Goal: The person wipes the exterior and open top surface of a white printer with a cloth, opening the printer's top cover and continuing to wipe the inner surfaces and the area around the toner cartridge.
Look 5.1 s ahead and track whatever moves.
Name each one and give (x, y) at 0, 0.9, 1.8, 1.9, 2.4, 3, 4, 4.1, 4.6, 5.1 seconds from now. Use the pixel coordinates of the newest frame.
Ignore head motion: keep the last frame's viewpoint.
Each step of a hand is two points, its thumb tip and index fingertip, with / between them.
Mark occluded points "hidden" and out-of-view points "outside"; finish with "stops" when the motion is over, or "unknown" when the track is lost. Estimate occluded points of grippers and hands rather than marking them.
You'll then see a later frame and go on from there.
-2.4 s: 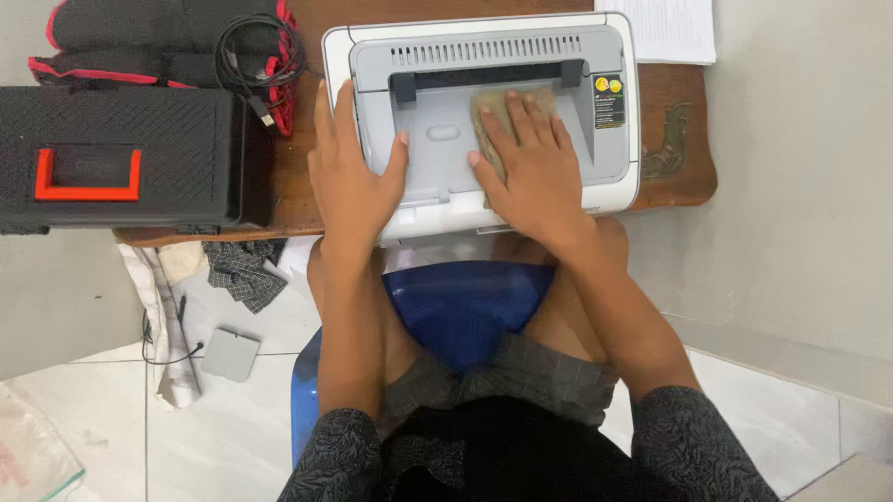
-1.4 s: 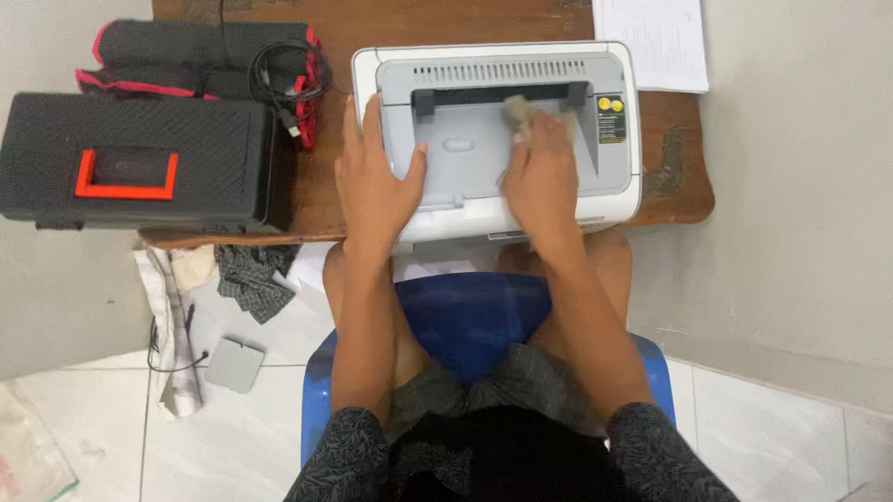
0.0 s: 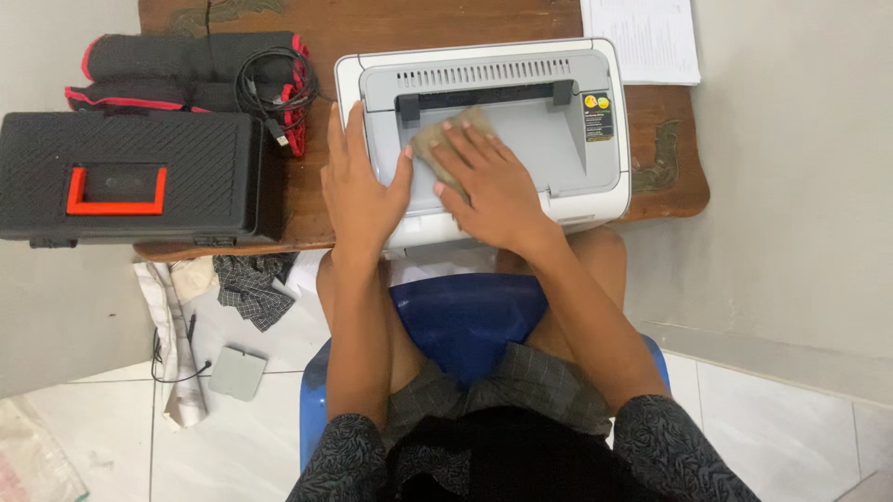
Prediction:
olive-tan cleaning cloth: (455, 151) (553, 185) (603, 117) (598, 92) (450, 54) (387, 170) (580, 77) (587, 96) (619, 154) (549, 186)
left hand: (407, 153)/(355, 104) (409, 159)/(360, 108) (405, 160)/(357, 107) (404, 163)/(354, 113) (362, 136)/(316, 100) (315, 136)/(312, 97) (429, 161)/(390, 111) (427, 163)/(389, 113) (420, 171)/(383, 115) (422, 165)/(379, 115)
right hand: (446, 185)/(444, 144) (510, 218)/(539, 173) (579, 133)/(622, 90) (572, 105)/(617, 63) (418, 92)/(432, 33) (362, 245)/(350, 182) (547, 101)/(575, 49) (550, 127)/(580, 79) (600, 161)/(644, 122) (502, 232)/(528, 172)

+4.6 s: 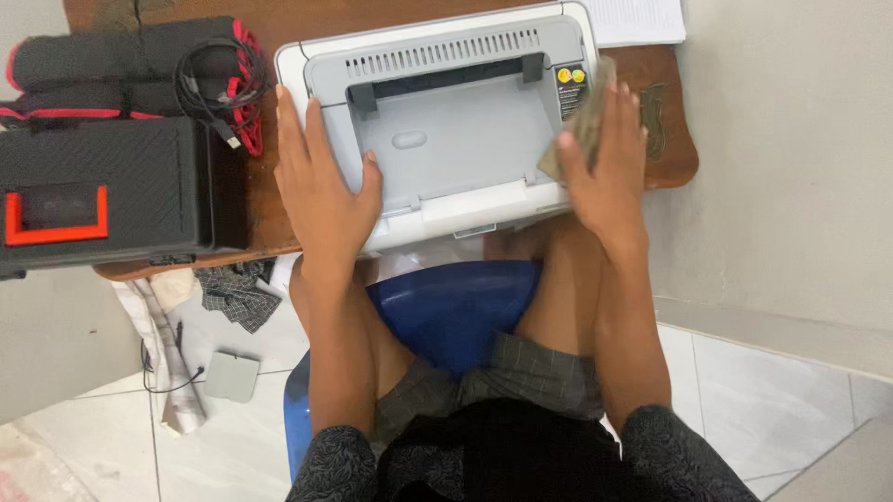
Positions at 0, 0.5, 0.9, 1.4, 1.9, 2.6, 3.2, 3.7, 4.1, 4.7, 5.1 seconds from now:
olive-tan cleaning cloth: (586, 123) (508, 167) (412, 151) (409, 151) (437, 172) (428, 143) (454, 142) (431, 138) (451, 144) (422, 138) (455, 138)
left hand: (366, 160)/(312, 102) (366, 154)/(306, 102) (329, 141)/(302, 101) stops
right hand: (564, 133)/(613, 83) (460, 222)/(485, 152) (380, 222)/(394, 144) (366, 194)/(393, 140) (402, 226)/(423, 158) (393, 187)/(404, 136) (412, 165)/(430, 132) (398, 179)/(407, 135) (412, 145)/(430, 135) (393, 172)/(403, 133) (426, 121)/(443, 120)

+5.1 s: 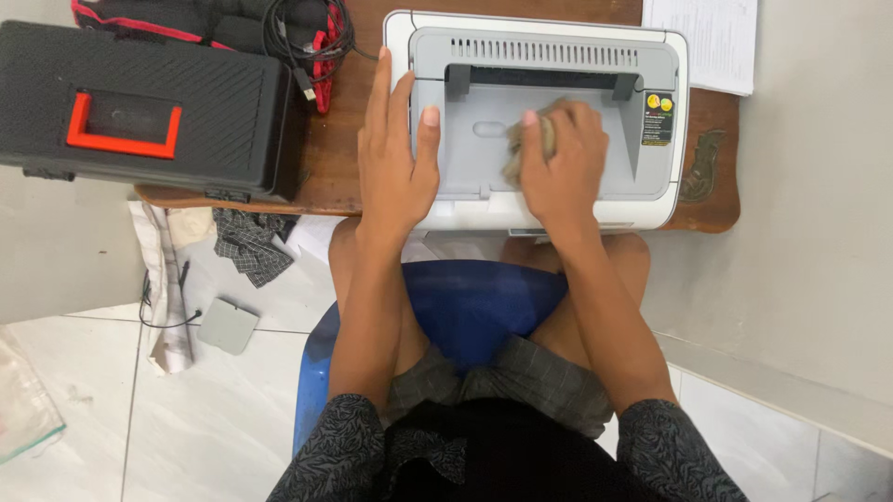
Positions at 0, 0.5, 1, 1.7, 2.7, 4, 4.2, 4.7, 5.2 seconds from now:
olive-tan cleaning cloth: (541, 142) (506, 138) (513, 140) (480, 128) (528, 136) (577, 129) stops
left hand: (430, 113)/(411, 74) (430, 112)/(411, 74) (431, 112)/(412, 71) (438, 115)/(414, 71) (440, 119)/(414, 77) (445, 120)/(415, 75) stops
right hand: (520, 119)/(532, 122) (486, 175)/(496, 127) (487, 159)/(500, 130) (454, 169)/(460, 118) (500, 167)/(513, 116) (544, 145)/(573, 106) stops

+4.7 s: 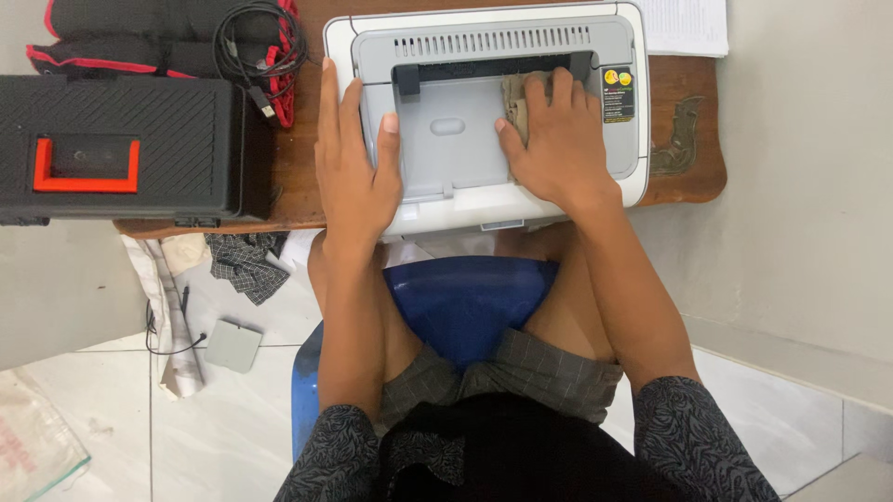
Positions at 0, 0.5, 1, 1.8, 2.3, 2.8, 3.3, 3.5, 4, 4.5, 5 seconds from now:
olive-tan cleaning cloth: (537, 109) (537, 107) (536, 109) (535, 106) (530, 108) (535, 104) (510, 106) (470, 109) (470, 102) (430, 92) (450, 70)
left hand: (390, 118)/(356, 76) (390, 118)/(357, 77) (393, 117)/(359, 77) (397, 120)/(356, 77) (414, 114)/(366, 62) (427, 97)/(396, 12) (417, 67)/(399, 30) (415, 67)/(399, 33) (407, 58)/(397, 46) (401, 52)/(391, 37) (401, 55)/(393, 50)
right hand: (503, 127)/(530, 83) (502, 128)/(530, 83) (502, 131)/(531, 84) (502, 129)/(530, 84) (495, 130)/(521, 81) (499, 132)/(524, 82) (485, 133)/(496, 90) (452, 140)/(459, 96) (466, 102)/(469, 86) (427, 96)/(433, 91) (446, 72)/(456, 69)

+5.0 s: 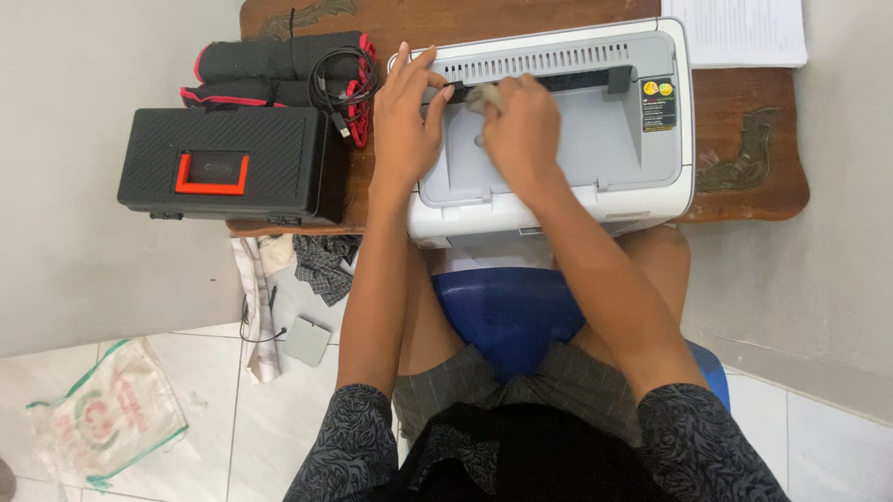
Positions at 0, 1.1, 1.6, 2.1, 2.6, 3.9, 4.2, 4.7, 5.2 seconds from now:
olive-tan cleaning cloth: (491, 102) (508, 102) (470, 106) (563, 95) (574, 127) (503, 134) (492, 133) (492, 136) (530, 149)
right hand: (488, 104)/(497, 100) (516, 110)/(516, 108) (471, 112)/(478, 110) (565, 100)/(576, 89) (529, 149)/(558, 103) (471, 162)/(477, 120) (463, 164)/(462, 123) (458, 152)/(459, 115) (497, 187)/(492, 148)

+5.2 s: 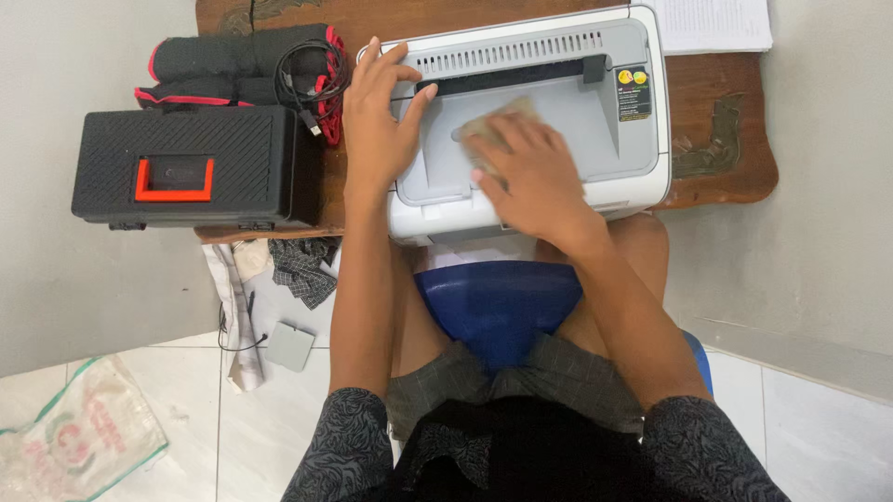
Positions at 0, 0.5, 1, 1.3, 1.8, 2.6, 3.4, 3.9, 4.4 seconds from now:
olive-tan cleaning cloth: (508, 139) (516, 138) (523, 138) (536, 152) (479, 195) (566, 199) (471, 204) (421, 147) (490, 154)
left hand: (431, 94)/(416, 83) (432, 94)/(416, 84) (433, 96)/(418, 84) (431, 93)/(416, 84) (435, 99)/(419, 88) (399, 125)/(417, 106) (365, 114)/(386, 84) (240, 151)/(276, 93) (433, 137)/(418, 108)
right hand: (477, 180)/(470, 140) (467, 167)/(463, 138) (467, 155)/(472, 138) (478, 164)/(488, 130) (430, 234)/(438, 178) (510, 227)/(537, 193) (456, 226)/(439, 206) (368, 198)/(349, 146) (587, 34)/outside

